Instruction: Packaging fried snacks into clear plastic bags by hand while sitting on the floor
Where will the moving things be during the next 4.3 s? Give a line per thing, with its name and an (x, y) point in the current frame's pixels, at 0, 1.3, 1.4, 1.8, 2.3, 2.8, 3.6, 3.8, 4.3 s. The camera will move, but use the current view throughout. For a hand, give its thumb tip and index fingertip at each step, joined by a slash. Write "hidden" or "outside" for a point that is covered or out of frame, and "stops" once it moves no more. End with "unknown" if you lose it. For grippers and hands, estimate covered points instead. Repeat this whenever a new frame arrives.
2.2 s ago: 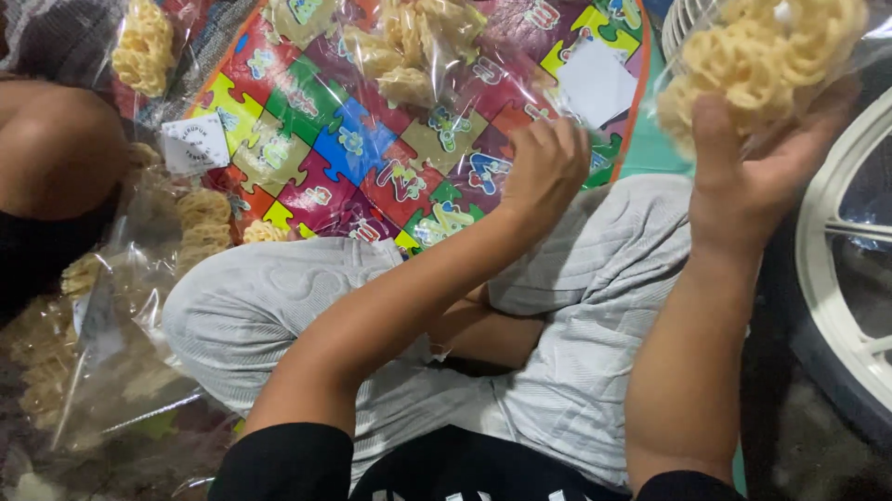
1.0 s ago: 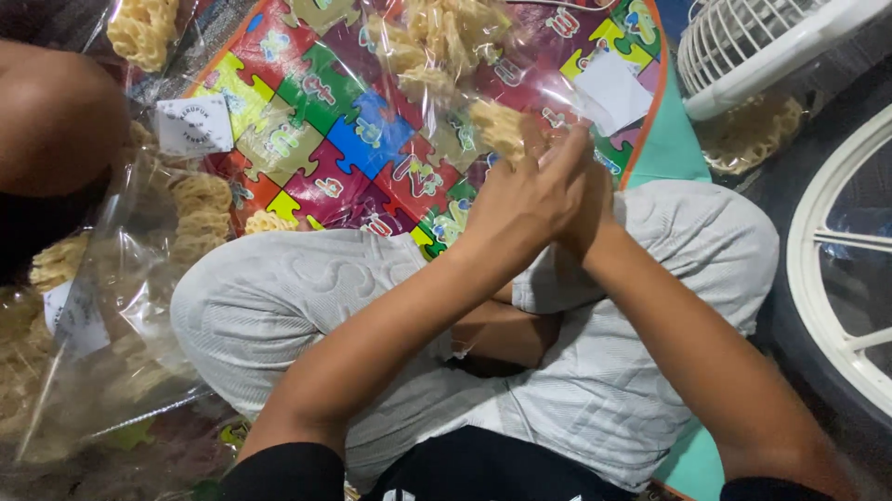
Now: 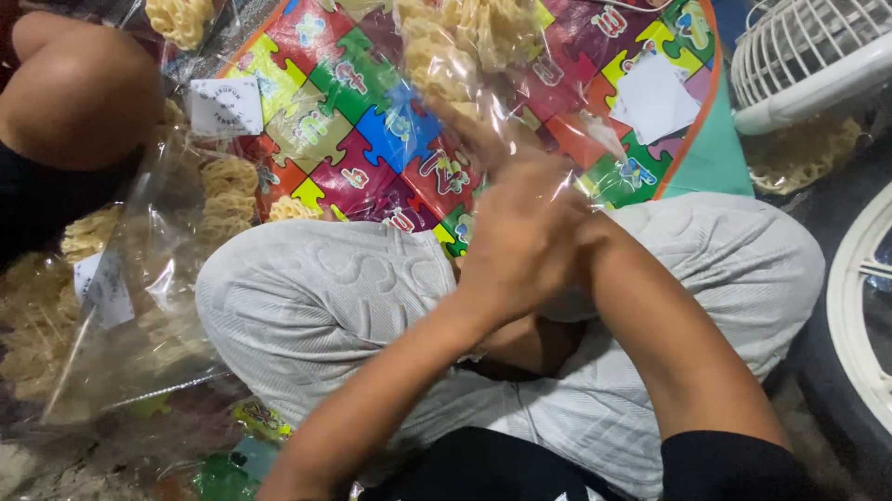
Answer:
small clear packet of fried crackers: (446, 81) (399, 45) (400, 41) (442, 44) (448, 48) stops
large clear plastic bag of cracker packets: (495, 104) (472, 109) (475, 105) (502, 104) (508, 99) (502, 98) (503, 99) (501, 99) (492, 97)
left hand: (562, 229)/(536, 199) (445, 201)/(387, 194) (396, 144)/(350, 149) (402, 114)/(414, 116) (431, 138)/(439, 139) (470, 151)/(462, 150) (459, 163)/(445, 149) (459, 167)/(448, 154) (404, 124)/(411, 125)
right hand: (469, 102)/(425, 103) (416, 88)/(399, 66) (432, 95)/(405, 72) (463, 106)/(426, 66) (476, 84)/(435, 59) (474, 69)/(469, 37) (475, 83)/(515, 33) (501, 68)/(523, 26) (459, 97)/(482, 55)

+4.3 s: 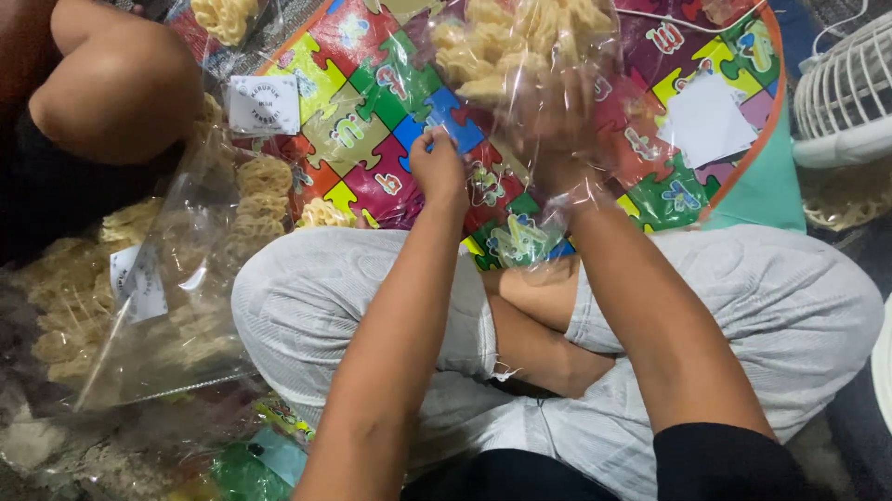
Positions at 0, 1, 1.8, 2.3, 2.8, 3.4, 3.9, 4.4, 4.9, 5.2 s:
small clear packet of fried crackers: (485, 64) (474, 47) (479, 39) (484, 38) (484, 38) (481, 32) (490, 30) (488, 52) stops
large clear plastic bag of cracker packets: (530, 109) (538, 99) (541, 95) (541, 95) (539, 92) (540, 90) (545, 88) (539, 103) stops
left hand: (437, 131)/(443, 131) (447, 130)/(454, 137) (446, 124)/(453, 130) (421, 109)/(440, 116) (425, 120)/(441, 130) (430, 112)/(444, 123) (431, 111)/(444, 125) (430, 116)/(442, 121) (425, 109)/(417, 112) (428, 107)/(402, 113)
right hand: (496, 108)/(524, 67) (491, 87)/(468, 68) (498, 89)/(460, 67) (509, 101)/(482, 67) (516, 86)/(448, 70) (511, 19)/(452, 21) (498, 84)/(452, 62) (562, 141)/(527, 132) (746, 49)/(761, 73) outside

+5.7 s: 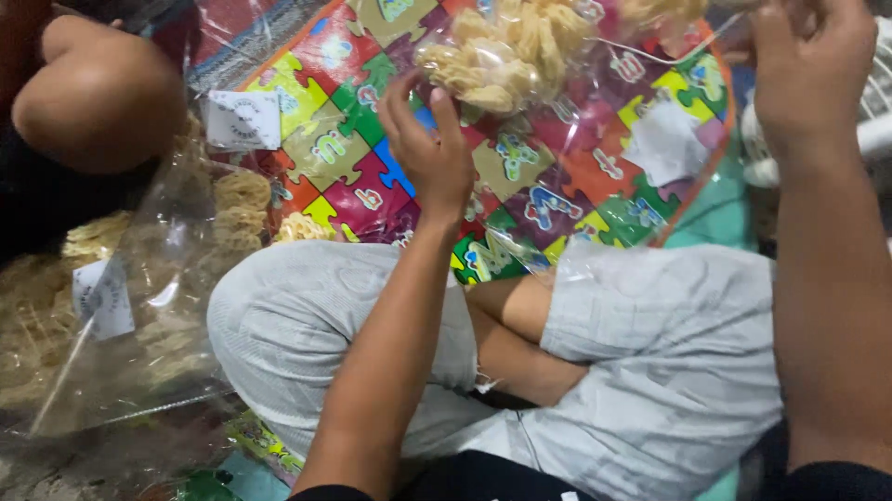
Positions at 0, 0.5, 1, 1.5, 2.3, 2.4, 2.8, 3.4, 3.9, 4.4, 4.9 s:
small clear packet of fried crackers: (666, 14) (612, 167) (548, 153) (540, 131) (559, 132) (559, 136) (554, 139) (595, 106) (866, 222) (794, 271) (722, 252)
left hand: (439, 97)/(419, 78) (534, 121)/(523, 119) (484, 78)/(484, 94) (468, 66)/(466, 73) (522, 115)/(490, 38) (517, 99)/(502, 59) (489, 72)/(494, 77) (516, 101)/(514, 94) (632, 271)/(663, 227) (646, 289)/(661, 250) (618, 242)/(635, 211)
right hand: (761, 17)/(771, 18) (713, 185)/(705, 132) (656, 127)/(623, 125) (614, 139)/(606, 107) (668, 113)/(642, 101) (653, 113)/(634, 113) (653, 112)/(637, 113) (679, 126)/(662, 84) outside (802, 307)/(821, 262) (730, 278)/(716, 246)

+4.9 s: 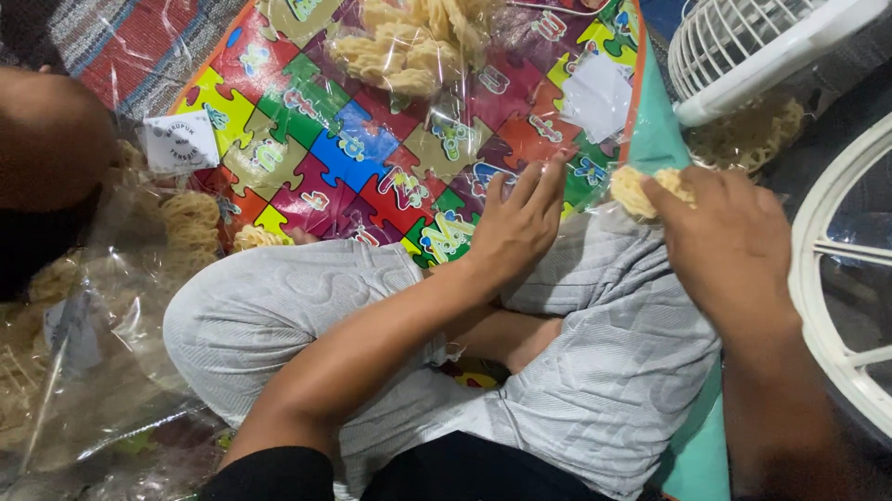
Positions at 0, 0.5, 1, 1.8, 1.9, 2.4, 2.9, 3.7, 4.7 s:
large clear plastic bag of cracker packets: (460, 104) (452, 102) (448, 102) (444, 100) (440, 99) (441, 102) (422, 101) (464, 93) (498, 101)
small clear packet of fried crackers: (652, 192) (566, 158) (484, 142) (385, 112) (378, 109) (350, 104) (307, 89) (357, 65) (396, 88)
left hand: (549, 199)/(561, 165) (529, 188)/(553, 154) (543, 204)/(551, 188) (374, 148)/(343, 144) (379, 151)/(371, 152) (368, 172)/(369, 171) (365, 168)/(365, 168) (370, 141)/(373, 133) (404, 136)/(410, 147)
right hand: (664, 216)/(646, 187) (593, 178)/(596, 167) (504, 169)/(496, 130) (415, 163)/(403, 124) (404, 151)/(391, 127) (376, 147)/(361, 124) (352, 136)/(330, 116) (395, 99)/(366, 87) (418, 111)/(384, 102)

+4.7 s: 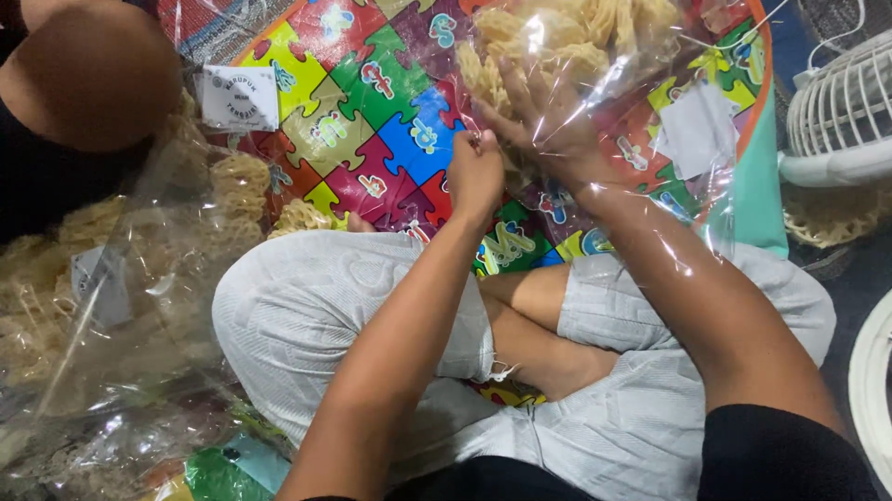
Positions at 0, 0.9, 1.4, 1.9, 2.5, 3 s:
large clear plastic bag of cracker packets: (585, 111) (593, 115) (585, 115) (575, 113) (570, 116) (563, 116)
small clear packet of fried crackers: (488, 81) (499, 106) (499, 105) (490, 111) (493, 121) (496, 126)
left hand: (486, 135)/(486, 145) (473, 131)/(471, 152) (457, 146)/(458, 150) (449, 159)/(456, 165) (452, 168)/(456, 173) (455, 178)/(462, 171)
right hand: (502, 108)/(473, 93) (534, 134)/(494, 132) (518, 124)/(487, 128) (510, 130)/(492, 130) (536, 126)/(492, 138) (563, 127)/(585, 67)

